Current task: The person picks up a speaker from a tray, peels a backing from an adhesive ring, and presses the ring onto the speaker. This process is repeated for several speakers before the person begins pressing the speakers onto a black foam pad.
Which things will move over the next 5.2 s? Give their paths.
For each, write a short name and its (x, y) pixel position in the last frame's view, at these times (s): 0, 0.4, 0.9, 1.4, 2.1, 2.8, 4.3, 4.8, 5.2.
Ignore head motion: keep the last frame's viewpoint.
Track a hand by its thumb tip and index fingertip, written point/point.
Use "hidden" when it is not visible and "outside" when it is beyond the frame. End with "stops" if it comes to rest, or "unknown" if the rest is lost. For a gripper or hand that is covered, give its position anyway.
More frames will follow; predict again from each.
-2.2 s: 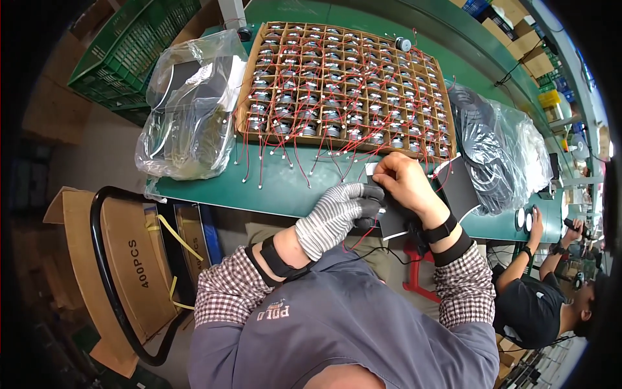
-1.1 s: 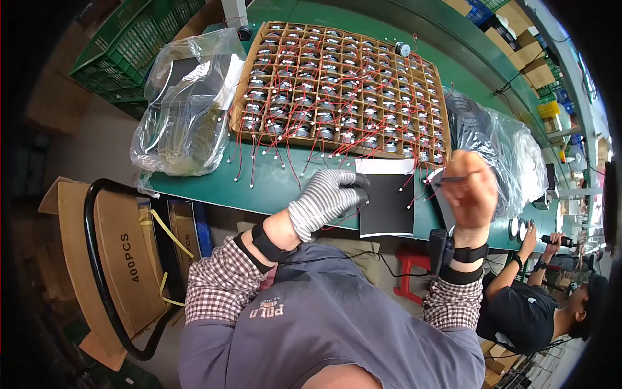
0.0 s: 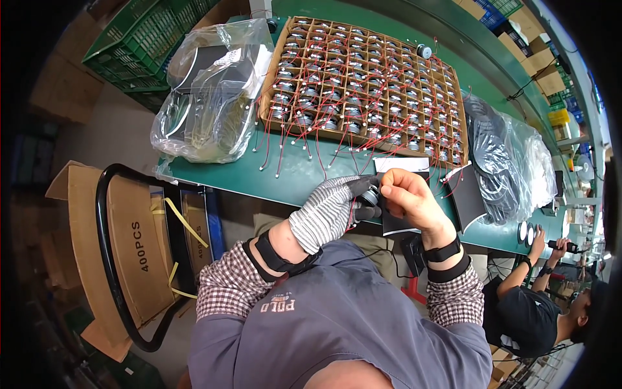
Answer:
small round speaker with red wire: (369, 195) (366, 196) (347, 176) (339, 171) (334, 171) (360, 187) (356, 189) (346, 185) (346, 188)
thin black adhesive foam strip: (379, 191) (376, 190) (372, 182) (374, 175) (368, 184) (375, 176) (364, 187) (354, 182) (353, 184)
left hand: (367, 189)/(380, 184) (362, 183)/(370, 181) (360, 181)/(356, 161) (351, 176)/(339, 152) (330, 166)/(332, 153) (346, 179)/(362, 172) (370, 208)/(342, 161) (361, 199)/(337, 162) (363, 203)/(342, 166)
right hand: (383, 188)/(388, 195) (378, 191)/(382, 196) (414, 182)/(421, 190) (393, 195)/(404, 194) (402, 205)/(411, 207) (382, 166)/(389, 170) (375, 191)/(374, 194) (375, 189)/(378, 196) (363, 189)/(366, 195)

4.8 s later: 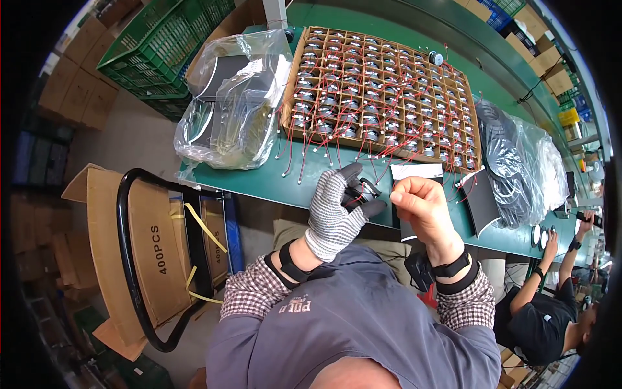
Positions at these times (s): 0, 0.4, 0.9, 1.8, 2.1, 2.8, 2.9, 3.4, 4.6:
small round speaker with red wire: (365, 191) (365, 194) (366, 191) (454, 127) (449, 95) (446, 77) (446, 78) (443, 71) hidden
small round speaker with red wire: hidden hidden hidden hidden hidden (479, 78) (482, 86) (480, 100) (387, 199)
left hand: (380, 204)/(357, 169) (382, 208)/(362, 173) (381, 207)/(358, 174) (475, 138)/(460, 120) (467, 103)/(454, 94) (455, 84)/(447, 80) (452, 84)/(443, 78) (447, 90)/(442, 83) (386, 190)/(390, 186)
right hand: (394, 195)/(396, 202) (382, 195)/(385, 200) (382, 196)/(386, 200) (462, 93)/(458, 91) (436, 74)/(443, 77) (499, 73)/(492, 74) (501, 79)/(494, 81) (498, 90)/(492, 94) (424, 194)/(426, 190)

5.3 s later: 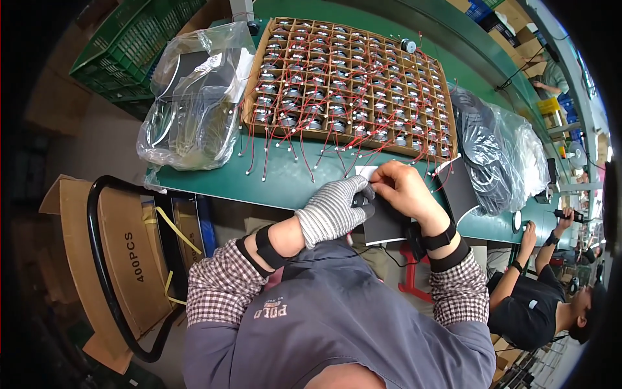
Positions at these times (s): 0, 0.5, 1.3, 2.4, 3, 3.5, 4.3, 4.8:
small round speaker with red wire: (362, 199) (365, 211) (363, 206) (350, 192) (343, 196) (340, 195) (333, 189) (324, 184)
thin black adhesive foam strip: hidden hidden (371, 179) (360, 191) (351, 192) (347, 192) (355, 203) (352, 191)
left hand: (368, 213)/(365, 199) (364, 223)/(365, 210) (369, 217)/(364, 202) (343, 186)/(350, 182) (336, 193)/(346, 185) (329, 183)/(336, 177) (339, 194)/(338, 177) (335, 191)/(325, 167)
right hand: (377, 188)/(380, 181) (370, 181)/(374, 174) (378, 177)/(381, 174) (366, 195)/(372, 200) (357, 194)/(363, 199) (351, 193)/(360, 198) (359, 189)/(365, 193) (369, 199)/(387, 202)

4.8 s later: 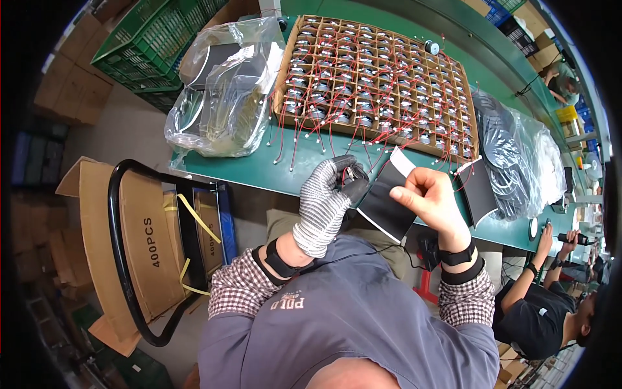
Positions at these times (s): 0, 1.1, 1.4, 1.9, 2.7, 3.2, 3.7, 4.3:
small round speaker with red wire: (351, 177) (365, 172) (370, 178) (366, 191) (381, 185) (408, 157) (457, 90) (433, 62)
thin black adhesive foam strip: (378, 186) (390, 174) (385, 167) (365, 178) (385, 172) (412, 151) hidden hidden
left hand: (362, 185)/(353, 161) (352, 167)/(364, 156) (355, 172)/(369, 160) (355, 182)/(370, 170) (378, 192)/(381, 166) (405, 168)/(409, 153) (464, 90)/(454, 86) (439, 65)/(425, 57)
right hand: (394, 194)/(411, 199) (407, 171)/(414, 181) (390, 160)/(397, 166) (362, 169)/(368, 170) (406, 194)/(379, 170) (421, 154)/(404, 133) (468, 83)/(461, 84) (442, 82)/(449, 86)

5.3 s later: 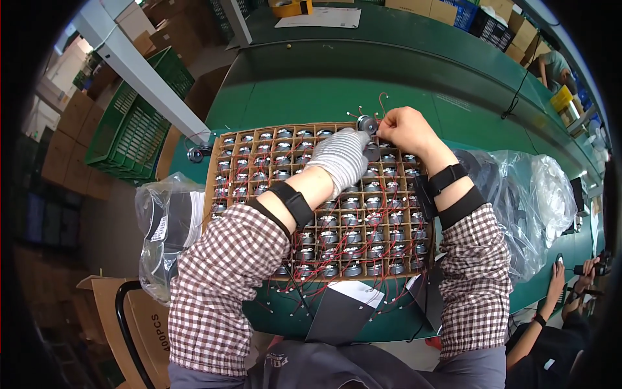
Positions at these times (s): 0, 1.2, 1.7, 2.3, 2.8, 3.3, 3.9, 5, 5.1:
left hand: (370, 155)/(361, 140) (366, 169)/(360, 158) (358, 168)/(348, 157) (331, 168)/(330, 155) (347, 180)/(340, 172) (345, 184)/(339, 174) (348, 178)/(342, 168) (357, 125)/(351, 114) (356, 125)/(351, 115)
right hand: (383, 131)/(387, 131) (376, 153)/(373, 139) (377, 152)/(375, 139) (387, 151)/(385, 139) (382, 150)/(378, 146) (387, 155)/(383, 151) (368, 128)/(378, 112) (382, 135)/(376, 131) (382, 134)/(378, 132)

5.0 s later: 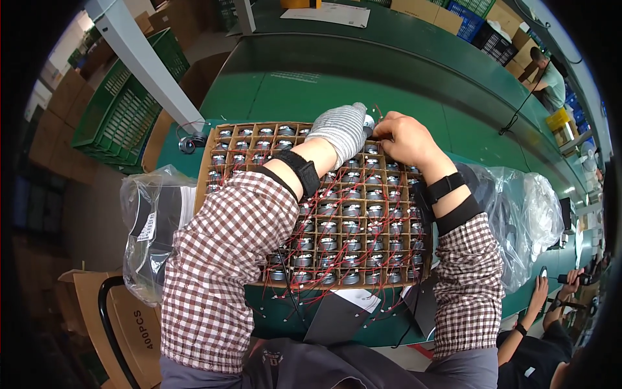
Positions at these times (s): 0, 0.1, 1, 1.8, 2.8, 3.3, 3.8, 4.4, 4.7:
small round speaker with silver back: (367, 124) (367, 125) (422, 140) (357, 250) (308, 334) (314, 337) (320, 332) (299, 330) (296, 337)
black foam sheet with white backing: (341, 316) (341, 316) (341, 316) (341, 316) (341, 326) (343, 329) (343, 331) (324, 343) (324, 343)
thin black adhesive foam strip: hidden hidden hidden hidden hidden hidden (339, 300) (376, 339) (313, 332)
left hand: (361, 129)/(356, 118) (360, 129)/(355, 118) (375, 131)/(377, 121) (381, 249)/(379, 223) (310, 324)/(322, 315) (317, 323)/(330, 319) (323, 321)/(334, 318) (306, 318)/(318, 308) (298, 325)/(311, 312)
right hand: (385, 142)/(379, 137) (385, 141)/(382, 138) (441, 129)/(436, 135) (385, 224)/(389, 223) (347, 301)/(350, 293) (341, 299)/(346, 293) (345, 299)/(351, 295) (387, 327)/(389, 323) (319, 335)/(329, 335)

